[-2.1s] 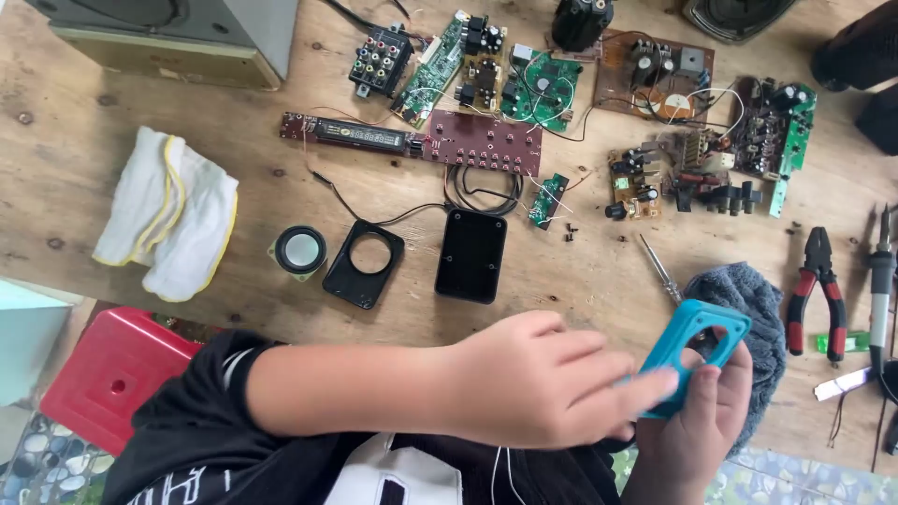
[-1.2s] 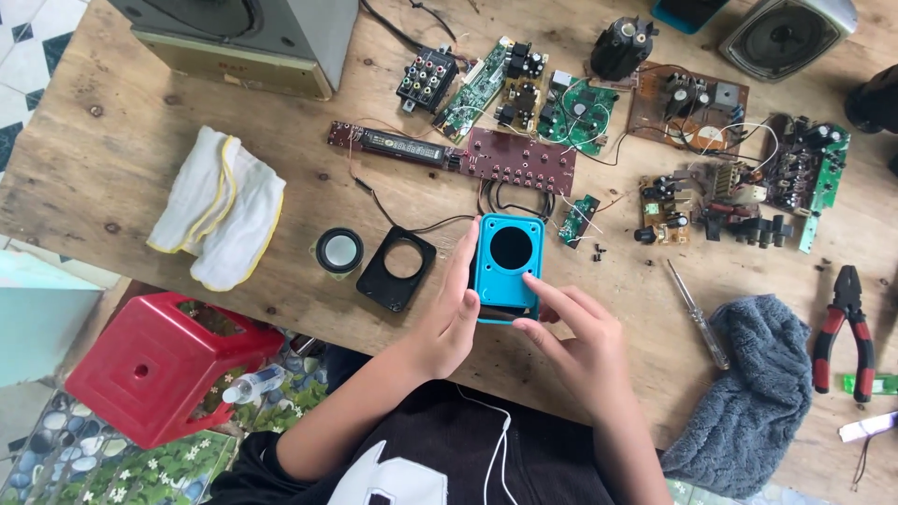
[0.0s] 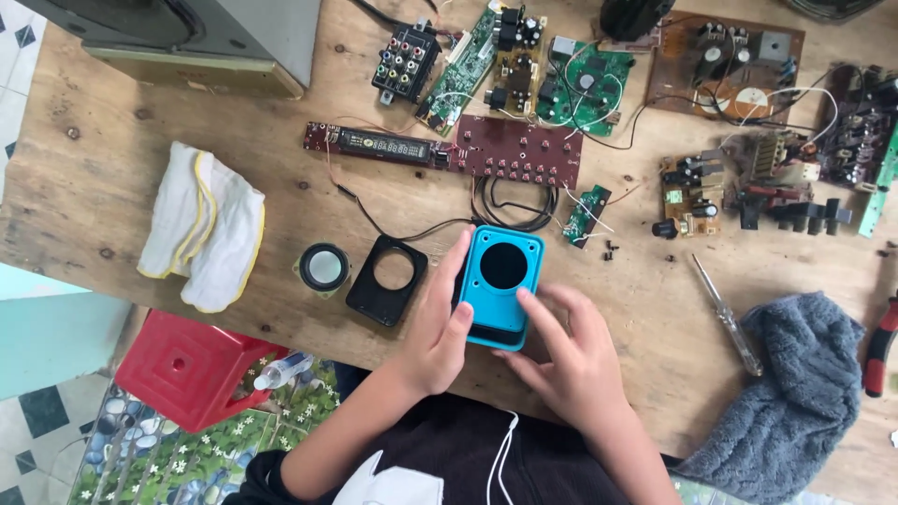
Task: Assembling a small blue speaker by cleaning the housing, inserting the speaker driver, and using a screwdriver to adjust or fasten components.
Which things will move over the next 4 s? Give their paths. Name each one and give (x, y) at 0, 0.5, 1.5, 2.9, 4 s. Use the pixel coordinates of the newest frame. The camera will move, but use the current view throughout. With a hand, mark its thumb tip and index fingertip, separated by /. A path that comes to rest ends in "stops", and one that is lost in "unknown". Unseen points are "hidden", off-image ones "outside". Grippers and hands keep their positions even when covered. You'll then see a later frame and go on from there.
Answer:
blue speaker front panel: (498, 289) (514, 314) (501, 334) (492, 339) (521, 284)
black speaker housing box: (497, 271) (509, 301) (499, 316) (453, 324) (273, 373)
left hand: (466, 305)/(465, 236) (494, 333)/(487, 264) (451, 290)/(488, 276) (428, 273)/(478, 269) (206, 332)/(264, 304)
right hand: (500, 348)/(526, 291) (504, 348)/(509, 306) (488, 383)/(505, 334) (483, 392)/(499, 335) (394, 345)/(368, 292)

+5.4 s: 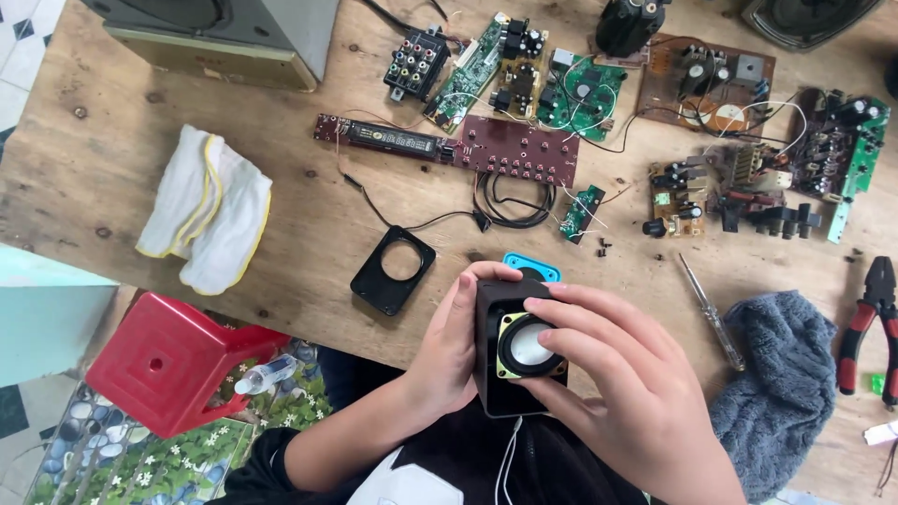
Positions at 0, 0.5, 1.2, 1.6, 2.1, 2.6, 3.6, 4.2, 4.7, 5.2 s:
blue speaker front panel: (532, 269) (532, 269) (532, 269) (532, 269) (532, 269) (523, 311) (500, 338) (501, 337) (502, 347) (506, 355)
black speaker housing box: (508, 344) (497, 353) (492, 353) (496, 354) (453, 335) (439, 318) (464, 290) (464, 290) (462, 300) (458, 322)
small round speaker driver: (530, 345) (518, 350) (511, 343) (504, 345) (450, 318) (434, 300) (501, 308) (502, 309) (502, 317) (503, 325)
left hand: (465, 275)/(515, 278) (458, 281)/(508, 284) (452, 279)/(504, 285) (468, 337)/(499, 285) (421, 308)/(454, 271) (410, 292)/(427, 261) (458, 310)/(486, 269) (455, 317)/(487, 268) (454, 317)/(485, 274) (453, 320)/(480, 286)
right hand: (516, 379)/(542, 337) (512, 384)/(516, 354) (508, 370)/(513, 349) (497, 385)/(530, 332) (528, 367)/(559, 296) (500, 369)/(517, 312) (504, 393)/(500, 354) (501, 394)/(497, 358) (505, 404)/(505, 368) (514, 418)/(511, 386)

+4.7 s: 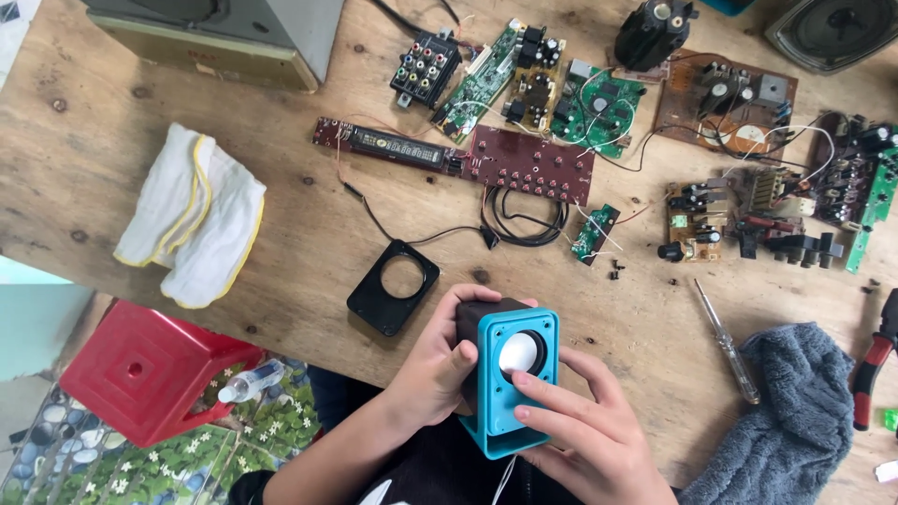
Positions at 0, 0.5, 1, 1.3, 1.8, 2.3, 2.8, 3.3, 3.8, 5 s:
blue speaker front panel: (515, 383) (506, 394) (488, 400) (493, 409) (528, 409) (491, 374) (514, 373) (555, 366) (554, 372) (552, 375)
black speaker housing box: (473, 331) (468, 356) (465, 329) (491, 328) (520, 334) (496, 304) (512, 306) (535, 300) (527, 312) (523, 316)
small round speaker driver: (518, 353) (521, 363) (499, 374) (501, 383) (533, 389) (486, 351) (511, 353) (554, 346) (558, 355) (555, 357)
left hand: (467, 355)/(497, 301) (465, 357)/(492, 314) (436, 346)/(485, 313) (443, 348)/(500, 317) (477, 351)/(516, 308) (477, 347)/(483, 297) (500, 354)/(500, 294) (540, 350)/(531, 288) (549, 364)/(536, 293) (552, 370)/(535, 300)
right hand: (516, 447)/(518, 407) (524, 460)/(523, 427) (503, 455)/(502, 429) (545, 458)/(567, 355) (540, 417)/(566, 335) (592, 386)/(560, 351) (625, 284)/(622, 276) (616, 296)/(617, 298) (567, 337)/(570, 336) (559, 328)/(565, 330)

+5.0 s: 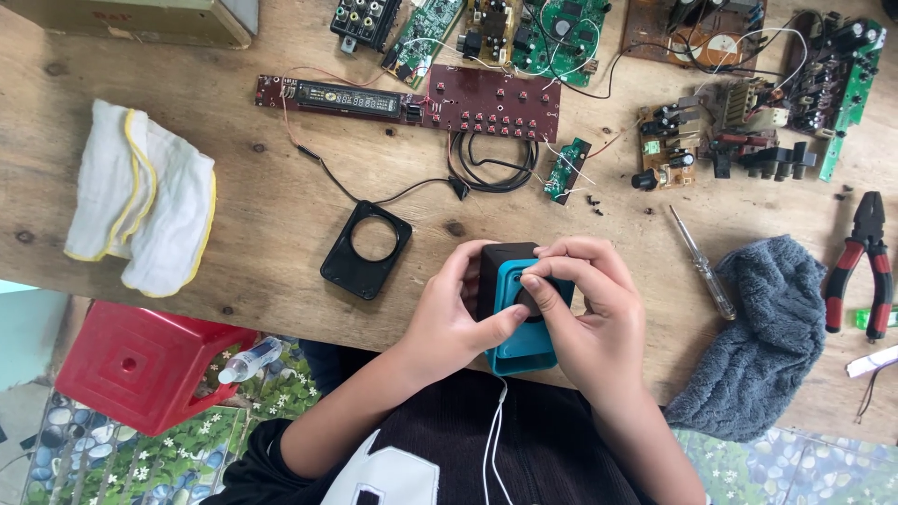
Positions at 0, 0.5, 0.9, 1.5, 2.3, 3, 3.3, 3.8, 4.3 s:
black speaker housing box: (492, 265) (491, 266) (510, 250) (511, 251) (504, 254) (500, 256) (498, 256) stops
clear-handled screwdriver: (702, 262) (702, 262) (695, 255) (618, 315) (616, 346) (608, 343) (606, 346) (590, 325) (589, 304)
right hand: (528, 272)/(533, 274) (529, 280)/(524, 277) (691, 266)/(720, 251) (627, 331)/(655, 318) (633, 379)/(666, 374) (613, 363)/(651, 361) (609, 364)/(643, 362) (628, 359)/(660, 313) (632, 331)/(646, 299)

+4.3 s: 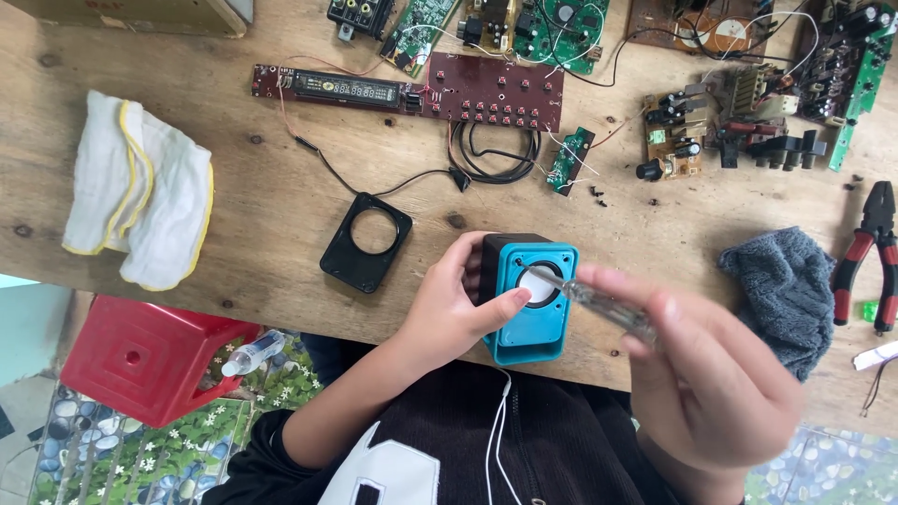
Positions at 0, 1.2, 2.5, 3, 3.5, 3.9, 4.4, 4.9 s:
black speaker housing box: (495, 254) (493, 254) (494, 253) (495, 253) (494, 254) (489, 257) (494, 273) hidden
clear-handled screwdriver: (592, 299) (599, 308) (604, 297) (590, 306) (583, 319) (581, 272) (578, 243) (534, 251)
left hand: (528, 295)/(511, 249) (526, 298)/(509, 244) (530, 297)/(511, 243) (530, 297)/(508, 243) (528, 299)/(508, 243) (519, 282)/(508, 224) (523, 262)/(532, 219) (512, 252)/(524, 248)
right hand: (636, 328)/(651, 295) (617, 349)/(679, 343) (644, 362)/(691, 311) (608, 361)/(635, 324) (588, 378)/(592, 361) (625, 305)/(632, 285) (618, 247)/(602, 208) (547, 312)/(526, 280)

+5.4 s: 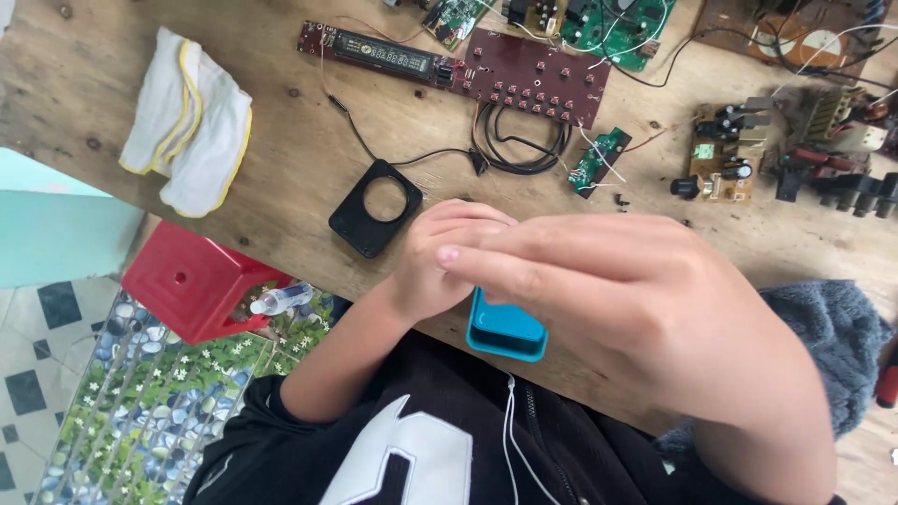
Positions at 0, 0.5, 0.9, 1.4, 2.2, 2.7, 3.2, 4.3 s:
blue speaker front panel: (505, 325) (506, 317) (502, 322) (496, 314) (514, 287) stops
clear-handled screwdriver: hidden hidden hidden (476, 236) (617, 152) (668, 121) (652, 141) (648, 133)
left hand: (497, 245)/(513, 245) (495, 244)/(511, 219) (487, 243)/(512, 223) (490, 235)/(522, 229) (503, 228)/(552, 224) (499, 226)/(548, 229) stops
right hand: (522, 287)/(453, 259) (517, 274)/(488, 244) (488, 265)/(479, 232) (490, 258)/(491, 231) (655, 176)/(633, 174) (674, 165)/(651, 170) (635, 204)/(641, 201) (629, 197)/(644, 190)

